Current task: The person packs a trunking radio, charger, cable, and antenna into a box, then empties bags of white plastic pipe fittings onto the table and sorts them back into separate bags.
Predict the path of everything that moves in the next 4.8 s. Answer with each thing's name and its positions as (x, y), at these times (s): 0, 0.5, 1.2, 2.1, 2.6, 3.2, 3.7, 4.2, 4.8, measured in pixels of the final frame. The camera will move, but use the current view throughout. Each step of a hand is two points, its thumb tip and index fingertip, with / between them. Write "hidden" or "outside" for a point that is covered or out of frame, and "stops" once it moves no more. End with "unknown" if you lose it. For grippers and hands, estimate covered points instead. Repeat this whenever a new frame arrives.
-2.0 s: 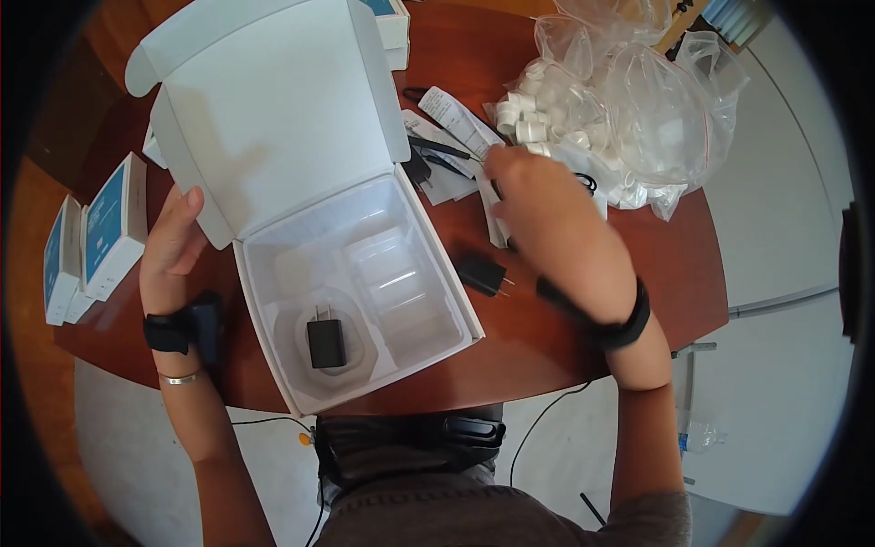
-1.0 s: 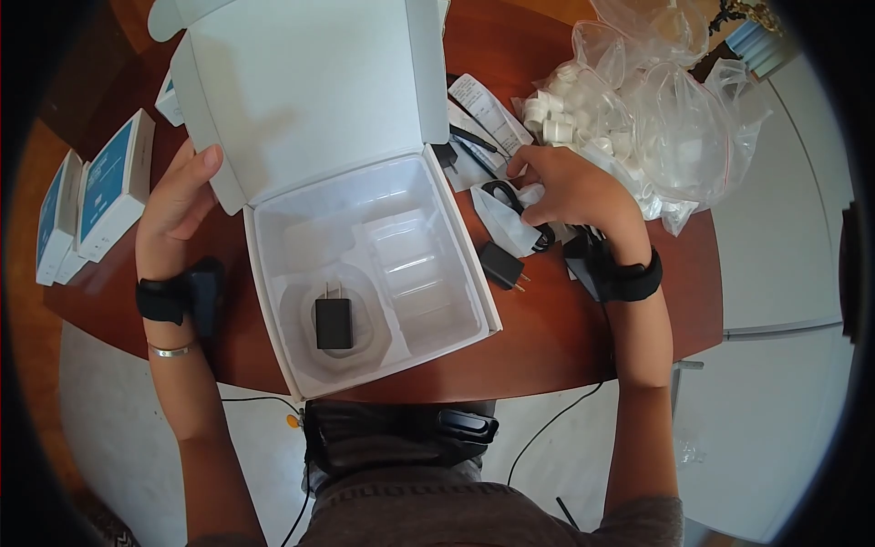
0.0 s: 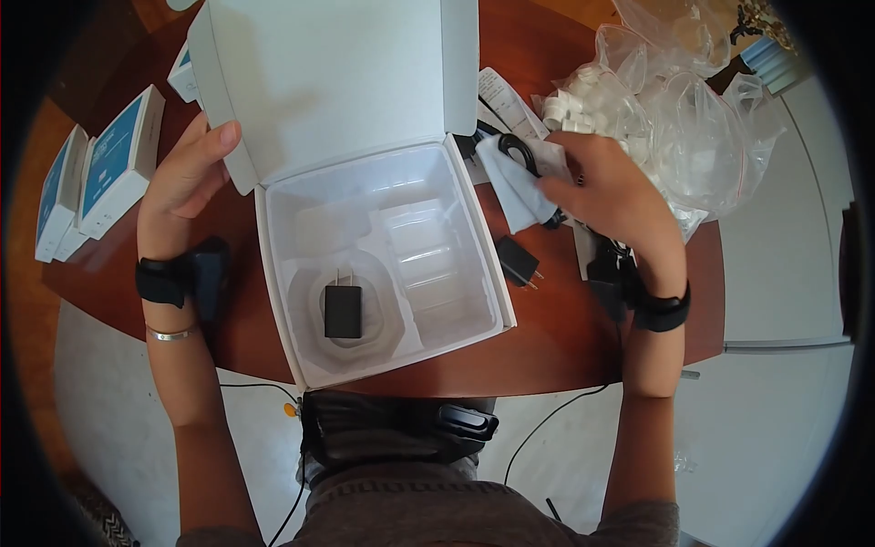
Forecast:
white and teal radio box: (380, 256) (379, 256) (378, 257) (374, 272) (374, 276) (367, 264) (362, 254) stops
coiled black USB cable: (526, 167) (502, 221) (454, 317) (441, 329) (441, 329) (420, 306) (437, 302) stops
thin white paper with small label: (517, 185) (428, 261) (414, 275) (410, 236) (416, 225) (429, 297) (422, 270) stops
black wrist strap: (501, 133) (501, 133) (501, 133) (501, 133) (501, 133) (501, 133) (483, 127) (499, 99) (524, 72)
antenna in white printed packet: hidden hidden hidden hidden hidden hidden (486, 141) (497, 132) (492, 120)
right hand: (551, 197)/(550, 173) (462, 256)/(435, 239) (436, 263)/(426, 240) (429, 246)/(441, 211) (451, 236)/(445, 214) (444, 320)/(432, 282) (510, 165)/(506, 145) (526, 143)/(526, 134) (540, 123)/(540, 98)

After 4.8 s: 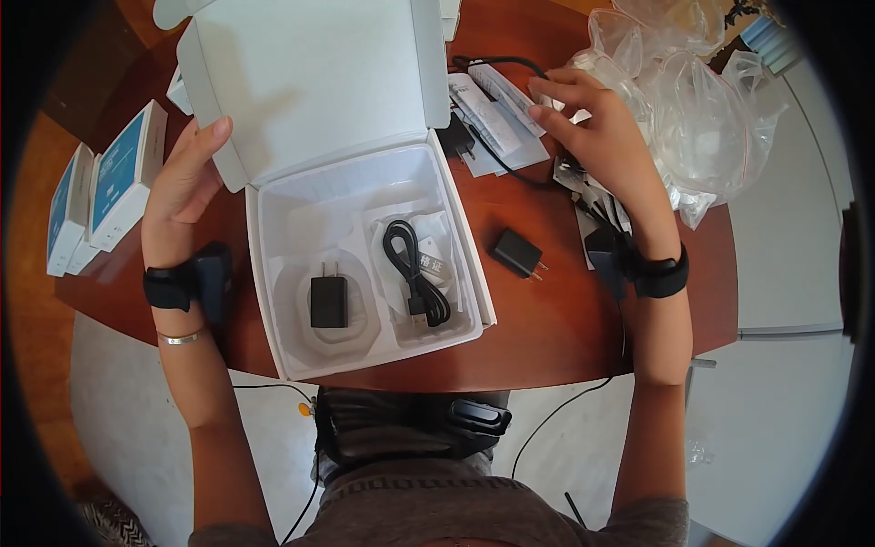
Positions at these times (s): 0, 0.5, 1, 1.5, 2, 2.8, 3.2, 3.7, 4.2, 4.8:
white and teal radio box: (364, 250) (364, 248) (385, 274) (384, 276) (384, 276) (385, 276) (384, 275) (384, 276) (384, 276) (371, 250)
black wrist strap: (513, 62) (493, 113) (374, 211) (361, 194) (375, 195) (382, 176) (357, 210) (365, 233) stops
antenna in white printed packet: (485, 112) (485, 96) (323, 187) (347, 228) stops
right hand: (533, 111)/(533, 87) (505, 159)/(512, 135) (452, 224)/(422, 187) (456, 205)/(438, 180) (461, 215)/(438, 199) (433, 252)/(393, 225) (421, 255)/(381, 198) (425, 243)/(387, 200) (438, 228)/(410, 202) (466, 195)/(464, 117)

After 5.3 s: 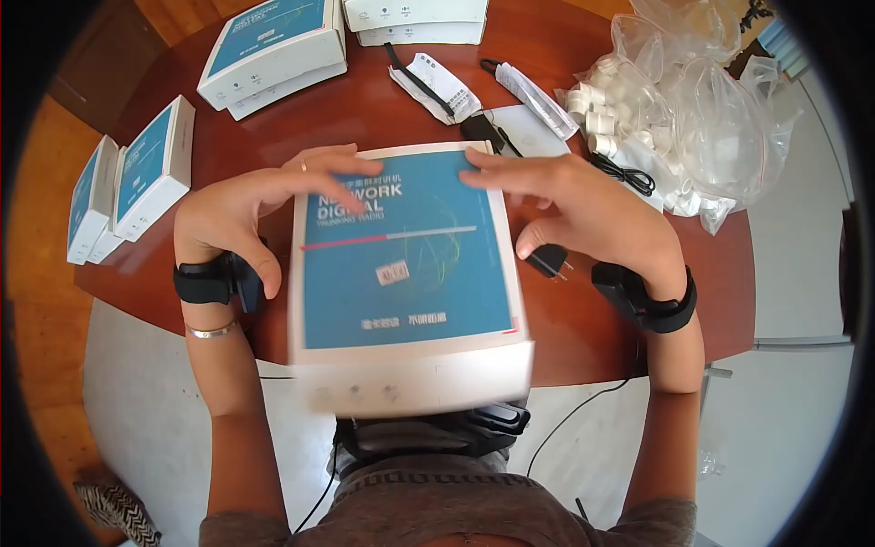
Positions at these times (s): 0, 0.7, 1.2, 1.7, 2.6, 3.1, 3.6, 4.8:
white and teal radio box: (403, 260) (388, 239) (416, 246) (396, 245) (346, 224) (195, 121) outside outside
white and teal radio box: (153, 165) (153, 165) (153, 165) (153, 165) (153, 165) (153, 165) (153, 165) (352, 326)
left hand: (275, 306)/(359, 196) (287, 286)/(246, 189) (289, 323)/(234, 269) (313, 336)/(271, 269) (298, 357)/(245, 299) (192, 276)/(142, 271) (206, 101)/(175, 42) (350, 432)/(374, 404)
right hand: (518, 237)/(475, 178) (499, 296)/(476, 187) (475, 356)/(456, 248) (475, 345)/(447, 255) (451, 287)/(429, 183) (467, 295)/(431, 217) (475, 312)/(443, 268) (465, 309)/(398, 252)

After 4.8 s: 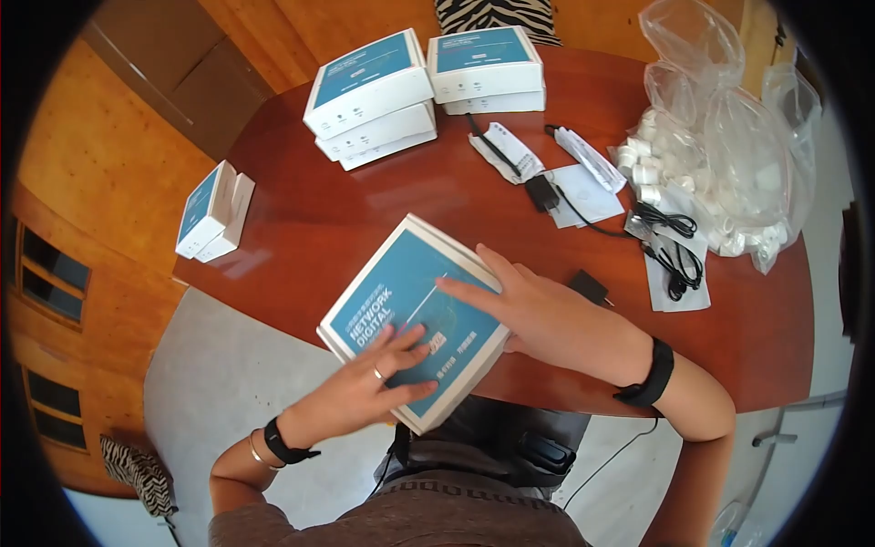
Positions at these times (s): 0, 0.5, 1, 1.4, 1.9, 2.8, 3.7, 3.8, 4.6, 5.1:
white and teal radio box: (417, 317) (431, 288) (446, 276) (448, 269) (466, 274) (479, 297) (483, 308) (483, 308) (489, 328) (489, 327)
thin white paper sheet: (584, 196) (584, 196) (584, 196) (584, 196) (584, 196) (588, 162) (500, 303) (490, 296) (488, 317) (488, 317)
black wrist strap: (588, 223) (588, 223) (588, 223) (588, 223) (593, 200) (602, 154) (499, 293) (499, 279) (465, 289) (578, 167)
left hand: (402, 421)/(426, 395) (411, 402)/(447, 350) (382, 411)/(416, 322) (362, 365)/(370, 249) (289, 117)/(322, 107) (321, 136)/(367, 130) (326, 136)/(369, 131) (327, 137)/(370, 133) (322, 149)/(376, 142) (331, 151)/(376, 143)
right hand: (511, 328)/(458, 273) (533, 326)/(501, 275) (543, 340)/(519, 285) (526, 302)/(516, 205) (565, 228)/(571, 216) (612, 179)/(614, 170) (545, 318)/(540, 298) (538, 306)/(527, 280) (510, 280)/(493, 263) (563, 165)/(558, 153)

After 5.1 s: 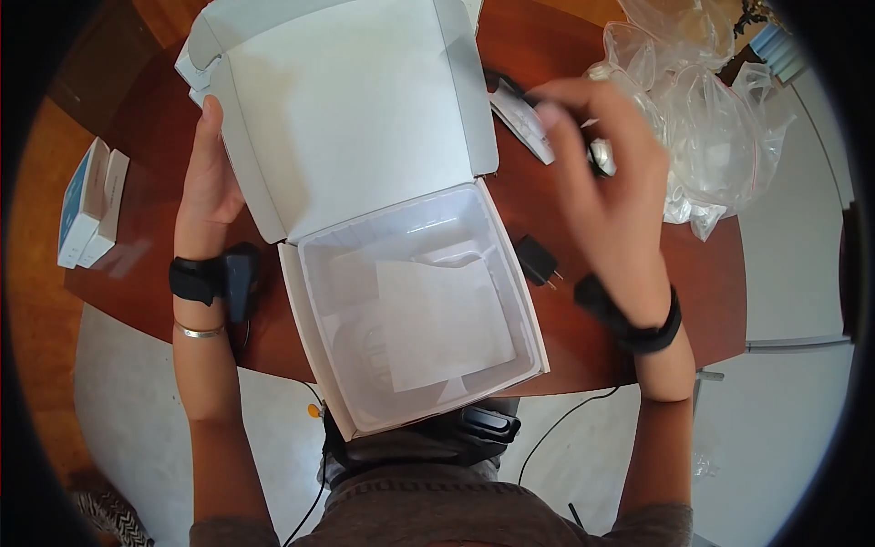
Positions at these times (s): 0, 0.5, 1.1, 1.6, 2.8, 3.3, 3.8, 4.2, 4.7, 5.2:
white and teal radio box: (407, 301) (409, 305) (411, 312) (411, 313) (397, 274) stops
thin white paper sheet: (442, 323) (442, 323) (442, 323) (442, 323) (442, 323) (442, 323) (442, 323) (442, 323) (442, 323) (423, 287)
black wrist strap: (567, 123) (545, 112) (519, 99) stops
antenna in white printed packet: (522, 123) (528, 80) (381, 227) stops
black wrist strap: hidden (545, 82) (406, 220) (393, 249) (418, 194) stops
coiled black USB cable: (612, 182) (612, 182) (612, 182) (612, 182) (588, 175) (589, 153) (565, 182) (565, 183) (511, 257) (443, 280)
left hand: (203, 100)/(265, 85) (206, 95)/(265, 83) (205, 105)/(270, 86) (204, 106)/(267, 89) (196, 84)/(246, 73) stops
right hand: (550, 119)/(545, 101) (567, 110)/(570, 107) (473, 229)/(453, 213) (434, 297)/(419, 265) (605, 184)/(599, 157) (595, 181)/(602, 151) (577, 216)/(570, 183) (575, 211)/(567, 177) (493, 276)/(489, 253) (498, 307)/(464, 308)

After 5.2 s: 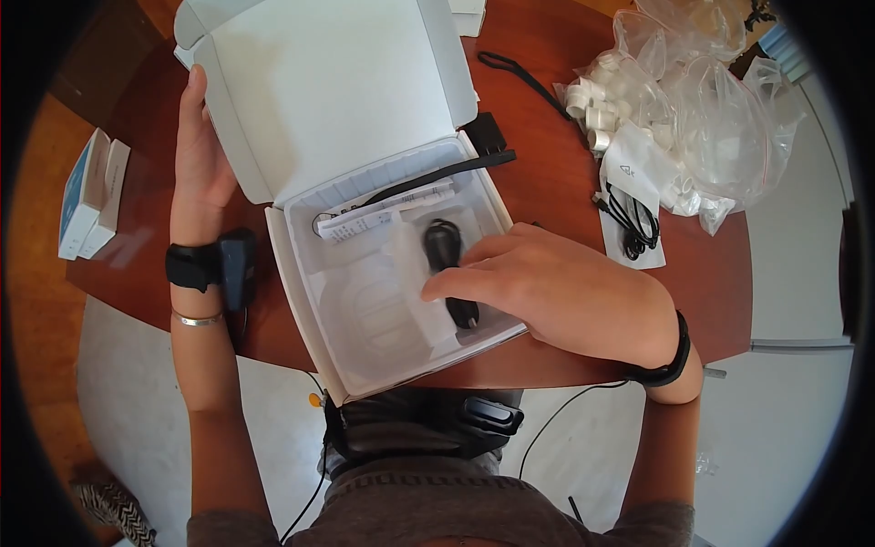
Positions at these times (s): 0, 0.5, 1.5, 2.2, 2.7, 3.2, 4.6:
white and teal radio box: (401, 263) (401, 261) (384, 262) (389, 250) (397, 256) (404, 258) (407, 244)
thin white paper sheet: (427, 273) (444, 268) (444, 268) (444, 268) (444, 268) (444, 268) hidden
black wrist strap: (422, 179) (422, 179) (422, 179) (406, 174) (409, 187) (411, 189) hidden
black USB wall charger: (485, 135) (485, 135) (425, 143) (367, 309) (367, 309) (367, 309) hidden
left hand: (193, 71)/(247, 57) (192, 67)/(248, 53) (159, 145)/(236, 92) (163, 169)/(237, 95) (163, 179)/(241, 101) (221, 144)/(244, 118) (274, 267)/(324, 205)
right hand: (505, 296)/(470, 296) (548, 142)/(521, 123) (438, 246)/(416, 155) (519, 195)/(501, 161) (497, 208)/(471, 170) (477, 205)/(480, 191) (518, 174)/(518, 166)

